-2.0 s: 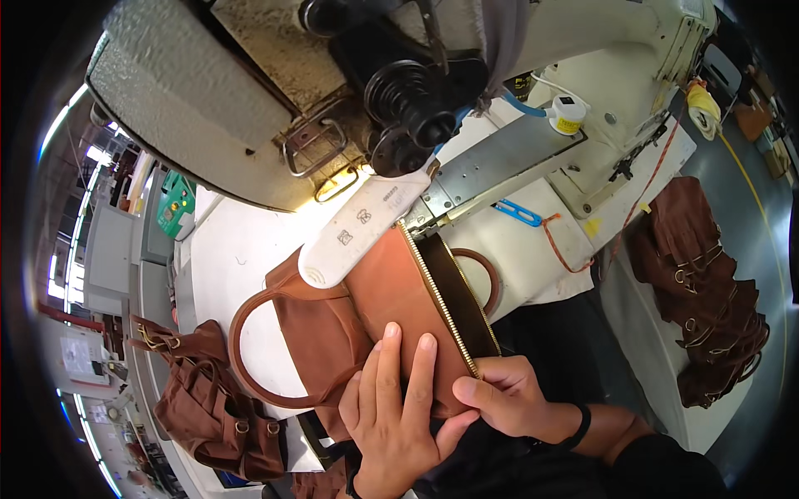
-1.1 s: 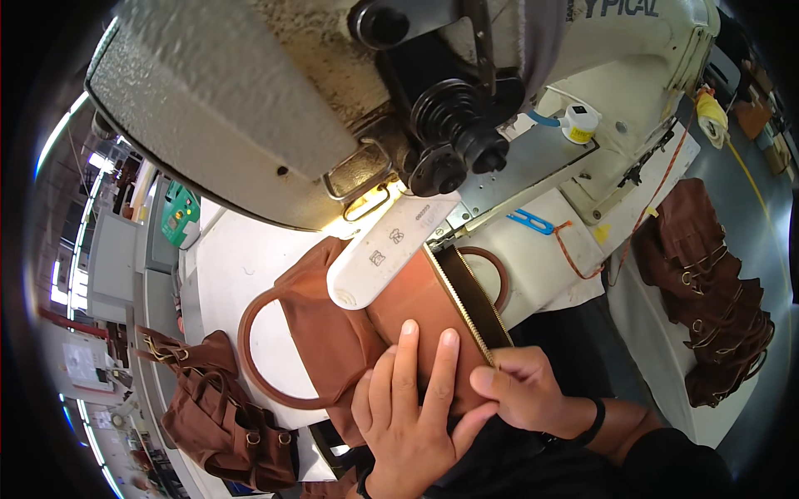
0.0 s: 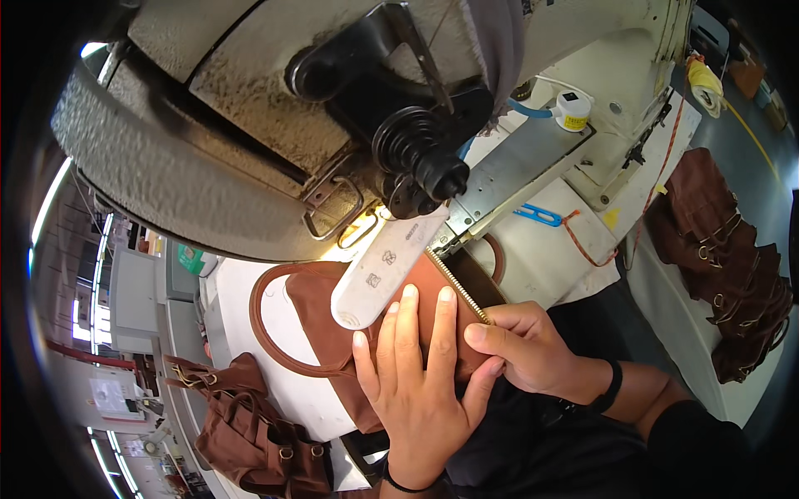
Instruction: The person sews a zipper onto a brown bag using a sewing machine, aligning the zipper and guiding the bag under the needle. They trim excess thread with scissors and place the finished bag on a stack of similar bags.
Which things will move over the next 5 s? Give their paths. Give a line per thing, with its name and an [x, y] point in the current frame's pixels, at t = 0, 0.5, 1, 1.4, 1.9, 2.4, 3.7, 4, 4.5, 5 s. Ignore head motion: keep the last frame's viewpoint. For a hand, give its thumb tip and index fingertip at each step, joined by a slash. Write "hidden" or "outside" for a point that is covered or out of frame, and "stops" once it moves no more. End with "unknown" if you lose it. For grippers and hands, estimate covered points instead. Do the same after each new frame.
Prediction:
brown leather handbag with brass zipper: [381, 312] [359, 297] [333, 289] [346, 282] [353, 289] [335, 301] [322, 291] stops
left hand: [495, 355]/[441, 297] [469, 326]/[423, 270] [435, 294]/[405, 266] [458, 295]/[414, 275] [415, 296]/[413, 284] [418, 301]/[422, 288] [405, 269]/[403, 253] [406, 267]/[403, 254] [402, 268]/[399, 254] [398, 262]/[396, 249]
right hand: [475, 326]/[485, 359] [449, 298]/[465, 332] [421, 260]/[436, 296] [433, 250]/[430, 276] [434, 258]/[441, 287] [434, 275]/[433, 297] [425, 252]/[420, 270] [439, 224]/[452, 241] [427, 223]/[442, 245] [425, 223]/[447, 244]

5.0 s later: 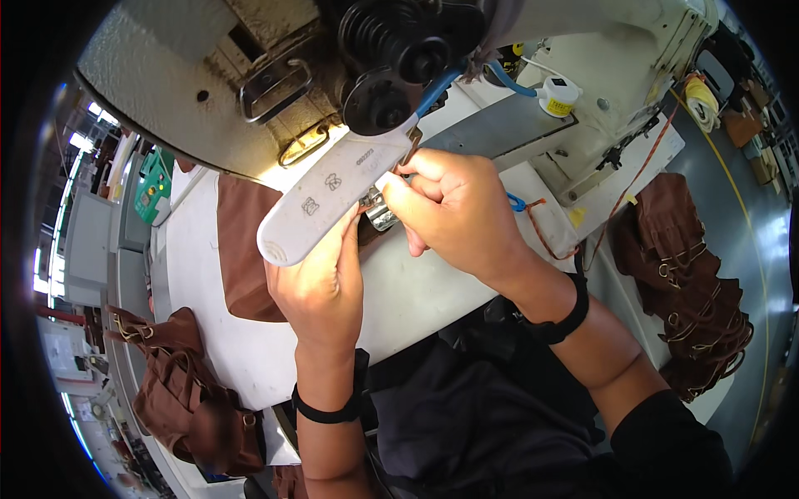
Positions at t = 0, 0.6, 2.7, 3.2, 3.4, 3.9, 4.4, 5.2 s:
brown leather handbag with brass zipper: [260, 240] [271, 252] [261, 244] [268, 245] [272, 245] [261, 246] [255, 233] [256, 239]
right hand: [383, 179]/[403, 206] [380, 173]/[386, 195] unknown

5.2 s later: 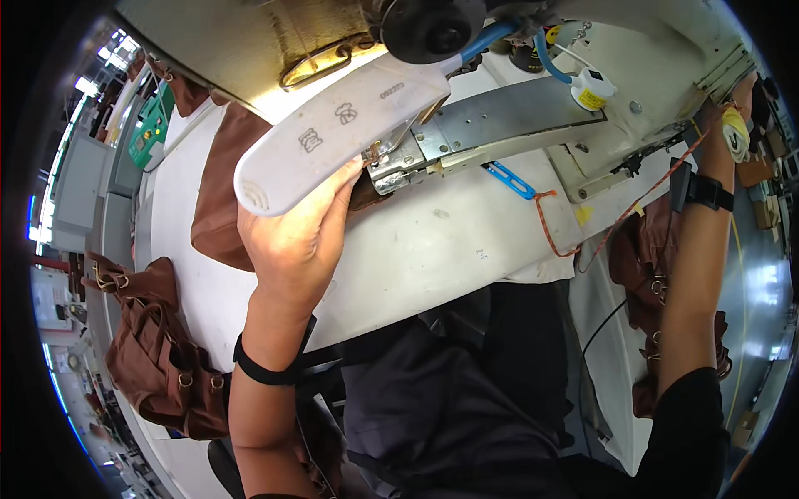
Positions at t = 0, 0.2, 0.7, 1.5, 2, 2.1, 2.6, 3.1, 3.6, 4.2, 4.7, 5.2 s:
brown leather handbag with brass zipper: [243, 185] [242, 190] [246, 189] [290, 215] [327, 291] [337, 302] [374, 317] [381, 317] [385, 309] [388, 292] stops
left hand: [341, 175]/[347, 162] [347, 172]/[350, 160] [348, 173]/[353, 159] [342, 140]/[346, 127] [319, 200]/[319, 176] [344, 192]/[338, 180] [365, 185]/[365, 185] [372, 198]/[372, 189] [381, 186]/[378, 176] [379, 198]/[387, 125] [391, 185]/[377, 143] [379, 195]/[384, 108]

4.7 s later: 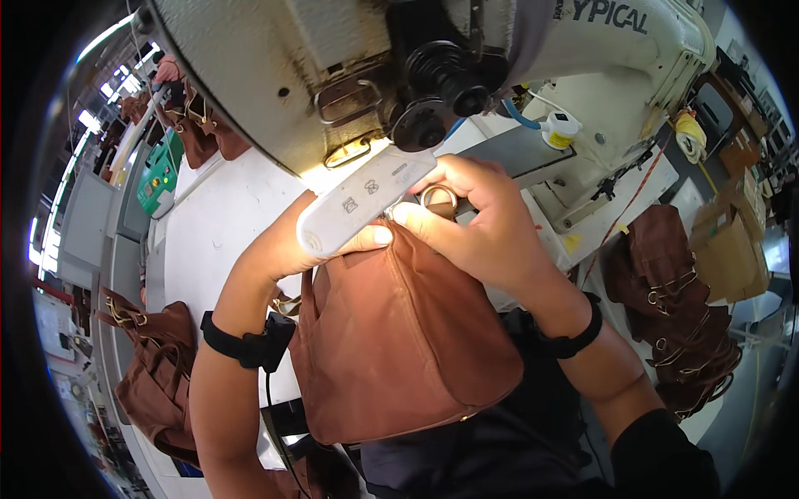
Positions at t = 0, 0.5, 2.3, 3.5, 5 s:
brown leather handbag with brass zipper: [399, 331] [401, 328] [336, 269] [318, 273] [322, 270]
left hand: [397, 236]/[382, 200] [387, 245]/[385, 169] [333, 314]/[324, 225] [408, 292]/[402, 241] [386, 261]/[372, 258]
right hand: [416, 206]/[423, 194] [420, 207]/[419, 197] [393, 273]/[389, 266] [432, 258]/[420, 276] [406, 242]/[389, 255]

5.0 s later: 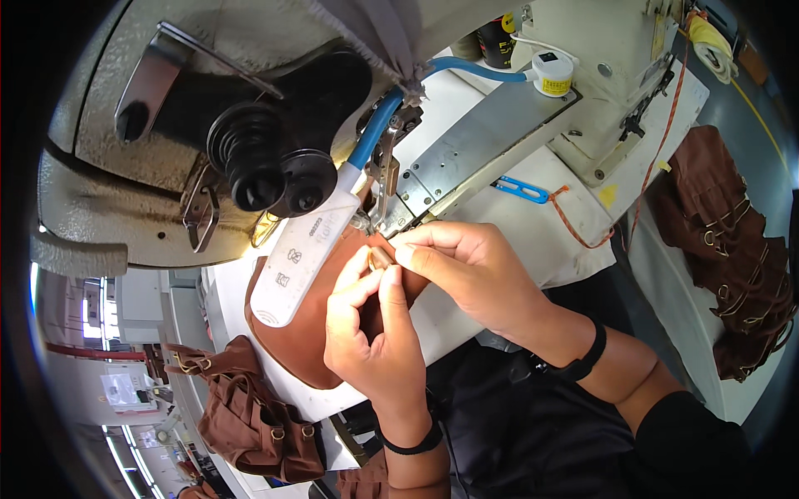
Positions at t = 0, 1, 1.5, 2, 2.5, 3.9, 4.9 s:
brown leather handbag with brass zipper: [331, 299] [325, 300] [315, 290] [308, 287] [323, 290] [298, 262] [299, 266]
left hand: [394, 273]/[379, 274] [375, 261]/[375, 276] [367, 250]/[366, 250] [350, 239]/[354, 239] [405, 316]/[387, 278] [380, 286]/[377, 250] [374, 283]/[377, 245]
right hand: [407, 251]/[395, 267] [412, 280]/[412, 278] [402, 264]/[398, 264] [410, 268]/[414, 262] [423, 285]/[406, 285] [417, 218]/[436, 232] [404, 205]/[406, 197]

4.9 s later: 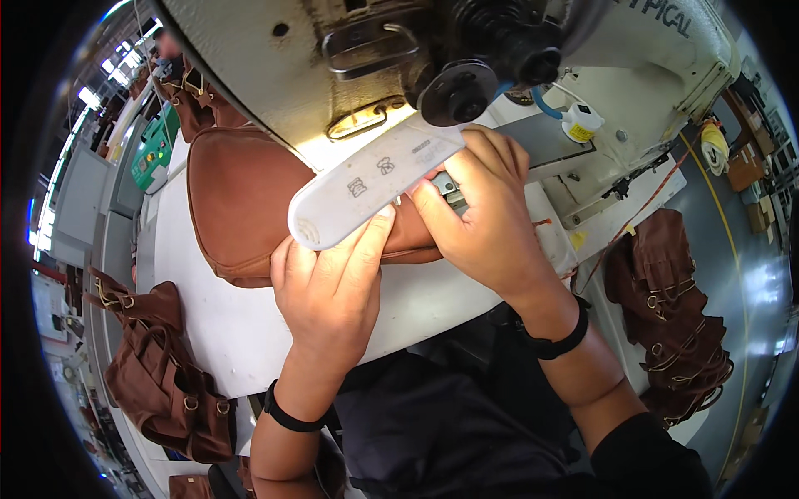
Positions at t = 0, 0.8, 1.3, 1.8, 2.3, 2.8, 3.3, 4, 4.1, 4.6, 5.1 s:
brown leather handbag with brass zipper: [287, 210] [291, 200] [303, 183] [323, 140] [390, 197] [336, 117] [352, 111] [358, 104] stops
left hand: [356, 255]/[382, 214] [349, 253]/[372, 215] [417, 275]/[391, 218] [409, 225]/[370, 178] [371, 239]/[372, 201] [409, 219]/[393, 200] [407, 201]/[399, 190] [412, 195]/[405, 187] stops
right hand: [421, 183]/[428, 176] [424, 177]/[437, 174] [457, 148]/[459, 148] [438, 207]/[436, 199] [421, 153]/[444, 151] [465, 128]/[460, 120] [460, 123]/[460, 112] [456, 122]/[464, 107] [457, 119]/[464, 103] [462, 114]/[464, 98] [478, 113]/[462, 95]

